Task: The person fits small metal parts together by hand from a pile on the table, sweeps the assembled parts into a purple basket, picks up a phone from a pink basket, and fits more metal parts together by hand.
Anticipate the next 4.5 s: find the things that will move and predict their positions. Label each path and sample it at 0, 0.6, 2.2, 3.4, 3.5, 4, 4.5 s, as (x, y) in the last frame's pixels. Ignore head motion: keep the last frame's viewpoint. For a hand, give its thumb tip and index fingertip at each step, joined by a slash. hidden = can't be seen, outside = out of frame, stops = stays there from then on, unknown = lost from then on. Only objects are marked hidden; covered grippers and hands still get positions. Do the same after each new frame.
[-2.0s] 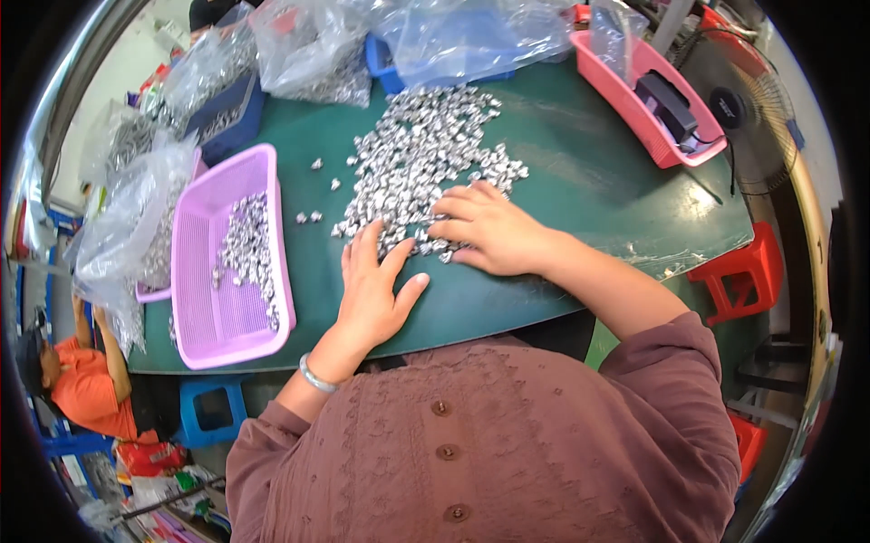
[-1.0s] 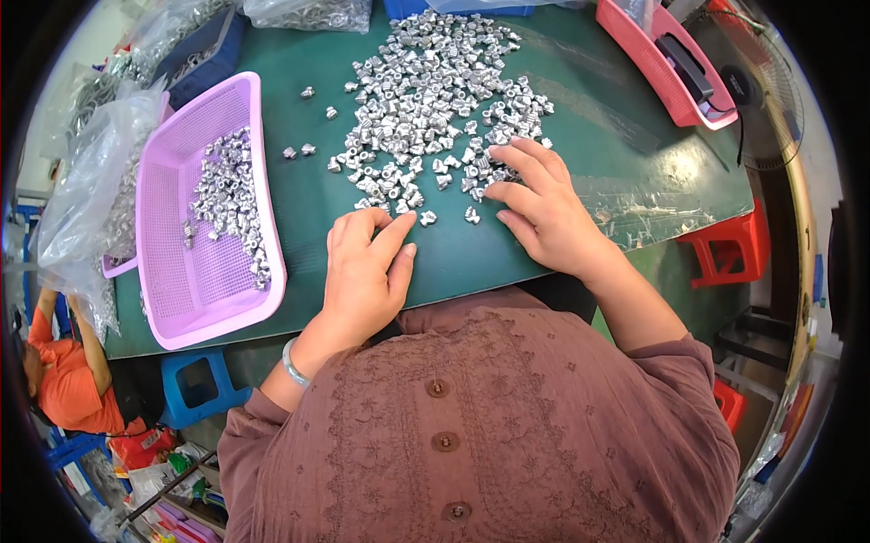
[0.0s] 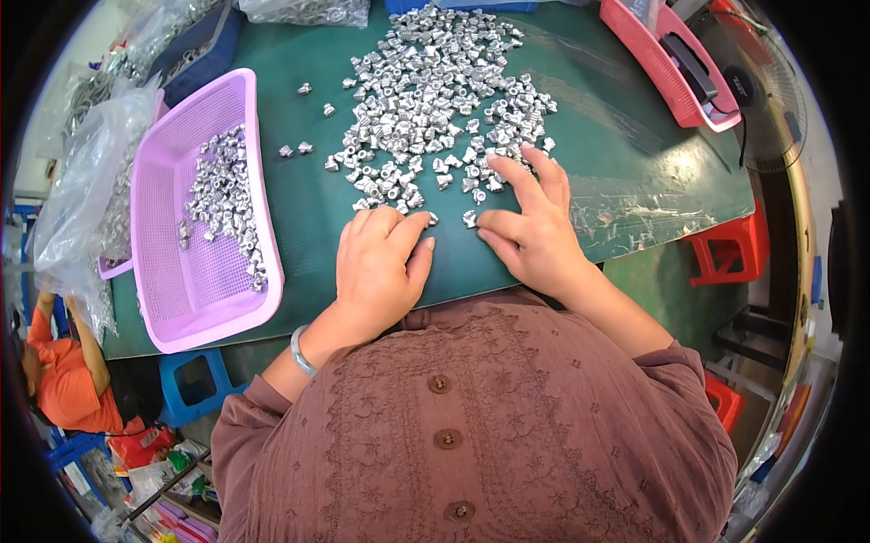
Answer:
left hand: (424, 243)/(426, 220) (451, 252)/(466, 219) (433, 210)/(435, 179) (428, 229)/(455, 212) (421, 219)/(448, 199) (425, 216)/(454, 196) (437, 197)/(471, 171)
right hand: (484, 235)/(489, 223) (497, 211)/(498, 200) (485, 210)/(474, 200) (490, 191)/(473, 183) (501, 181)/(486, 173) (511, 202)/(496, 197) (527, 207)/(508, 195)

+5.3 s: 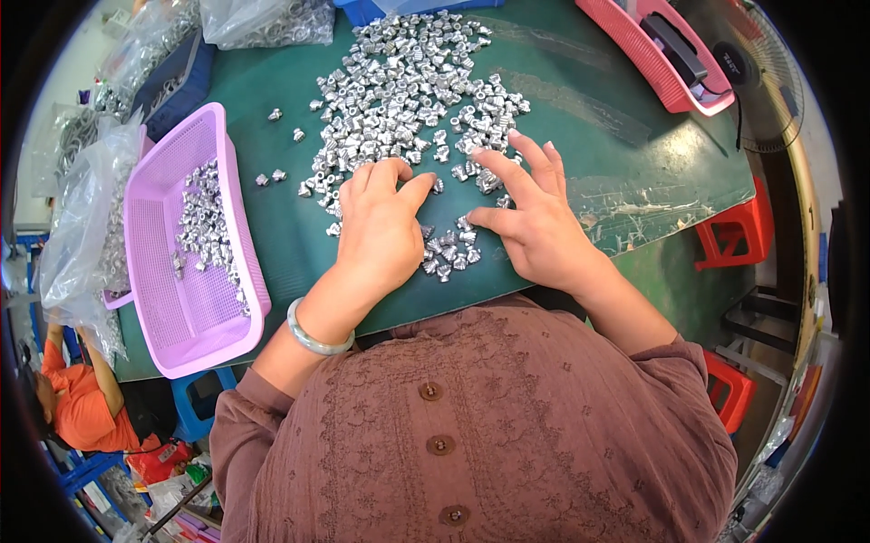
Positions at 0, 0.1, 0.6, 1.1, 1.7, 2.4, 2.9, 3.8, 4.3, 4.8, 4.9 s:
left hand: (393, 213)/(426, 183) (404, 215)/(434, 184) (413, 207)/(450, 188) (432, 205)/(477, 179) (422, 209)/(455, 196) (438, 218)/(473, 211) (436, 214)/(474, 193) (427, 187)/(457, 163) (437, 194)/(460, 177) (436, 199)/(465, 189) (433, 201)/(462, 191)
right hand: (503, 220)/(483, 213) (503, 216)/(483, 209) (519, 210)/(497, 204) (536, 199)/(517, 192) (531, 214)/(512, 206) (525, 209)/(503, 197) (528, 198)/(509, 183) (503, 202)/(501, 190) (509, 209)/(502, 204) (517, 186)/(503, 168) (517, 187)/(502, 168)

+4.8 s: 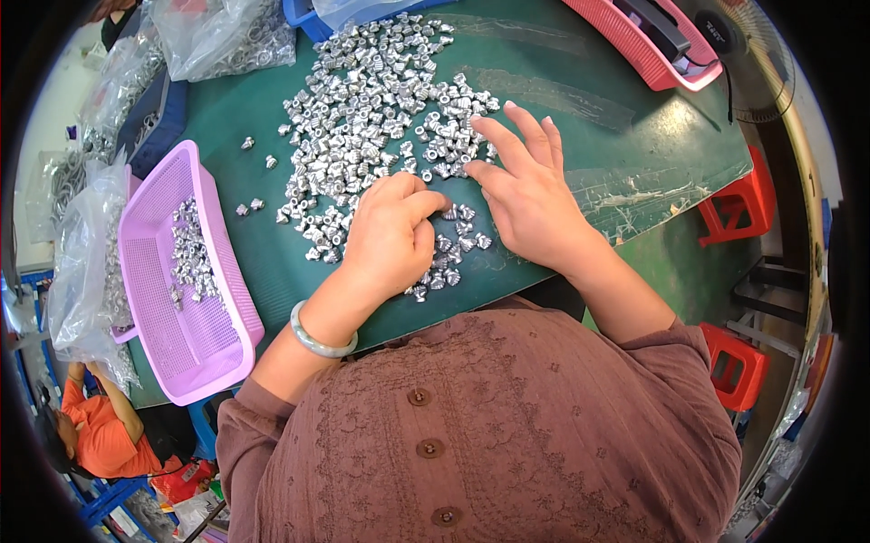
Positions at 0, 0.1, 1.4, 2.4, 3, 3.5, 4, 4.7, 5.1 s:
small silver metal part: hidden hidden hidden hidden hidden (459, 192) (429, 196) (402, 220) (383, 219)
left hand: (411, 212)/(439, 198) (408, 215)/(436, 201) (406, 219)/(444, 202) (414, 194)/(442, 176) (413, 212)/(442, 196) (427, 204)/(439, 191) (416, 204)/(425, 187) (391, 229)/(401, 205) (377, 231)/(381, 205)
right hand: (493, 189)/(477, 172) (493, 190)/(476, 172) (498, 185)/(475, 178) (476, 193)/(475, 185) unknown

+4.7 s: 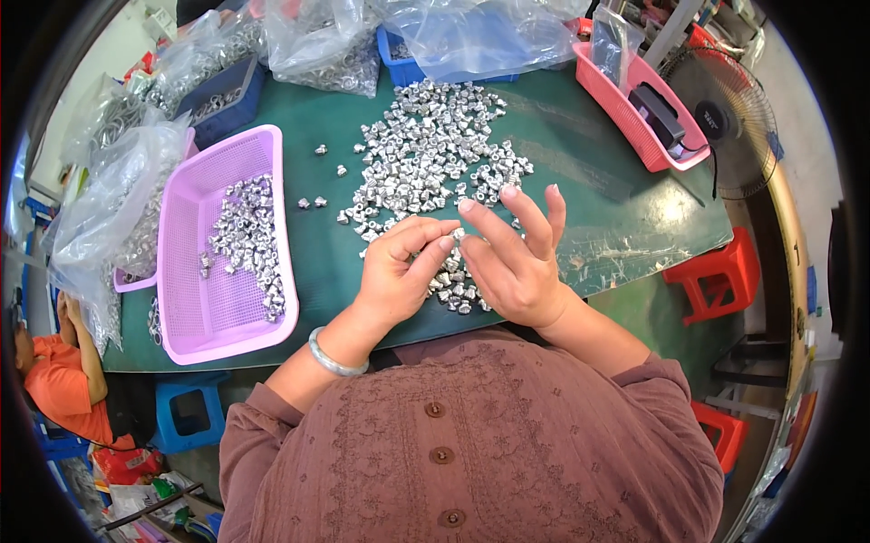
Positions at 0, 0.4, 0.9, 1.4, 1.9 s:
left hand: (445, 242)/(457, 225) (434, 242)/(440, 222) (415, 246)/(422, 231) (379, 259)/(382, 240) (452, 314)/(443, 263)
right hand: (473, 248)/(479, 247) (451, 245)/(454, 229) (396, 40)/(401, 31) (484, 199)/(469, 169) (462, 323)/(443, 256)

